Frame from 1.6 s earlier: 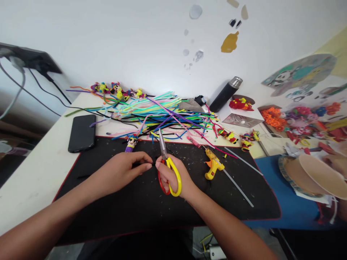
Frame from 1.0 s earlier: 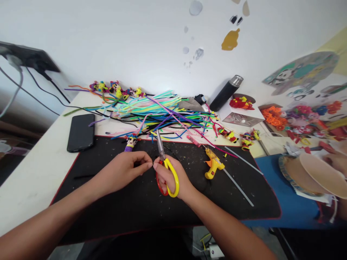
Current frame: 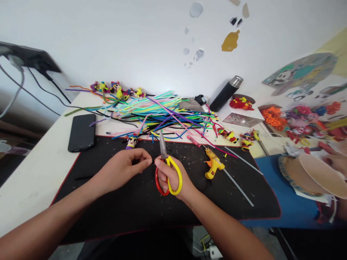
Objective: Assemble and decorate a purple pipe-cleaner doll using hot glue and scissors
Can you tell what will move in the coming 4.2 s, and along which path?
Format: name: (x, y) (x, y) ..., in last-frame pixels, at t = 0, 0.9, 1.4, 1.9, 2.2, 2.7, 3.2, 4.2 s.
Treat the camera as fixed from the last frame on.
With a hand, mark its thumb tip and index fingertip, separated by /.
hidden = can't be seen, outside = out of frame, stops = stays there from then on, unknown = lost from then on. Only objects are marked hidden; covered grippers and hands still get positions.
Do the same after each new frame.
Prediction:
scissors with red and yellow handles: (166, 162) (166, 162) (163, 163) (163, 163) (163, 163) (171, 156) (175, 154) (158, 169)
long black pipe cleaner: (84, 178) (83, 178) (83, 177) (83, 178) (84, 177) (79, 179) (75, 179) (98, 136)
left hand: (155, 161)/(150, 167) (152, 162)/(153, 166) (151, 166)/(150, 172) (150, 166)/(147, 172) (149, 168)/(146, 173) (143, 164)/(141, 168) (141, 163)/(139, 167) (147, 144)/(143, 151)
right hand: (156, 159)/(157, 162) (155, 162)/(158, 165) (153, 162)/(156, 165) (150, 163)/(155, 166) (151, 163)/(155, 166) (161, 155)/(164, 157) (165, 151)/(167, 154) (147, 168)/(145, 171)

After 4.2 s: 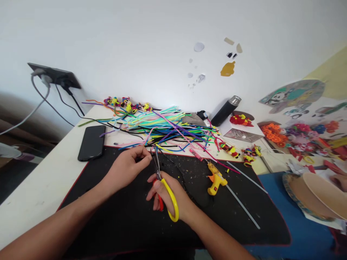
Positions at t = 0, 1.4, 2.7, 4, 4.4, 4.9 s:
scissors with red and yellow handles: (162, 181) (157, 182) (156, 179) (169, 179) (164, 182) (175, 177)
long black pipe cleaner: (111, 147) (101, 157) (106, 160) (105, 167) (105, 167) (97, 170)
left hand: (153, 156)/(148, 163) (139, 163)/(140, 168) (143, 162)/(143, 165) (145, 167)/(146, 169) (148, 162)/(149, 163) (145, 159)/(145, 160)
right hand: (153, 180)/(149, 183) (140, 187)/(146, 187) (143, 181)/(149, 184) (164, 170)/(157, 181) (158, 178)/(152, 187) (166, 174)/(165, 181)

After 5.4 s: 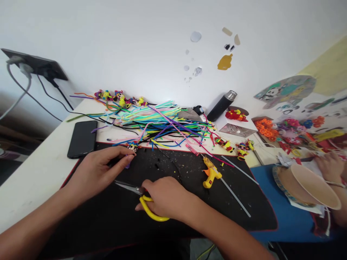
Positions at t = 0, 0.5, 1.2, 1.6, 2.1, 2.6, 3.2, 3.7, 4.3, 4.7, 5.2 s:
scissors with red and yellow handles: (143, 195) (132, 196) (135, 193) (133, 191) stops
small black pipe cleaner snippet: (135, 154) (142, 149) (149, 143) (146, 142) (146, 142) hidden hidden (160, 146) (156, 140) stops
left hand: (132, 156)/(132, 157) (141, 150)/(140, 153) (154, 145)/(151, 147) (150, 145)/(146, 146) (149, 142)/(144, 144) (150, 165)/(149, 168) (154, 162)/(157, 166) (158, 148)/(157, 149) (157, 140)/(155, 142) (157, 140)/(155, 139) (156, 141)/(153, 144)
right hand: (131, 208)/(145, 192) (134, 208)/(139, 194) (141, 189)/(140, 182) (137, 180)/(137, 180) (161, 137)/(158, 142) (160, 137)/(158, 142) (161, 137)/(159, 140) (160, 139)/(157, 143) stops

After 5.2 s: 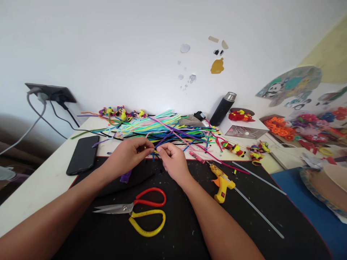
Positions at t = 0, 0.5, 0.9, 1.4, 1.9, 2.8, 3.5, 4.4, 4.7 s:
small black pipe cleaner snippet: (155, 149) (154, 149) (143, 137) (142, 135) (141, 138) (145, 145) (148, 143) (151, 146) (148, 142)
pink lighter: (197, 157) (197, 157) (197, 157) (195, 155) (193, 154) (149, 163) (148, 151) (146, 157) (148, 153)
left hand: (154, 149)/(153, 153) (153, 149)/(152, 153) (145, 137)/(142, 141) (142, 135)/(140, 141) (143, 137)/(141, 144) (152, 145)/(148, 149) (151, 143)/(147, 145) (153, 145)/(149, 149) (151, 140)/(146, 145)
right hand: (158, 147)/(157, 152) (157, 148)/(157, 153) (149, 154)/(149, 158) (178, 152)/(180, 153) (193, 156)/(195, 155) (146, 148)/(146, 160) (146, 151)/(149, 158) (141, 156)/(144, 163) (144, 154)/(147, 160)

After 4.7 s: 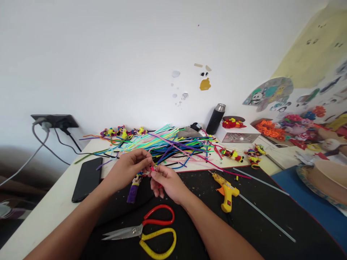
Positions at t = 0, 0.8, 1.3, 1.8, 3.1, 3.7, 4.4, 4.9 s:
small black pipe cleaner snippet: (152, 160) (153, 162) (155, 166) (155, 167) stops
pink lighter: (153, 170) (156, 169) (158, 172) (159, 174) stops
left hand: (156, 157)/(151, 162) (157, 161)/(153, 165) (158, 165)/(154, 169) (156, 166)/(155, 171) (157, 169)/(155, 172) stops
right hand: (150, 171)/(152, 176) (154, 165)/(160, 179) (151, 172)/(160, 183) (152, 174)/(160, 183) (153, 173)/(159, 182) stops

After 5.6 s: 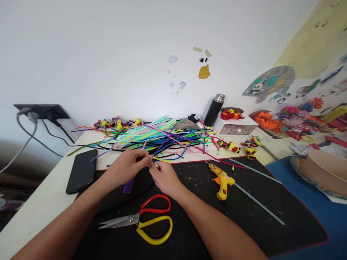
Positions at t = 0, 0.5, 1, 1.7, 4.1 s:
small black pipe cleaner snippet: (152, 159) (153, 159) (148, 152) (150, 154) (151, 157)
pink lighter: (156, 165) (156, 165) (159, 161) (163, 155) (157, 166)
left hand: (154, 158)/(151, 167) (154, 158)/(150, 168) (151, 151)/(145, 163) (152, 152)/(146, 164) (155, 157)/(151, 162)

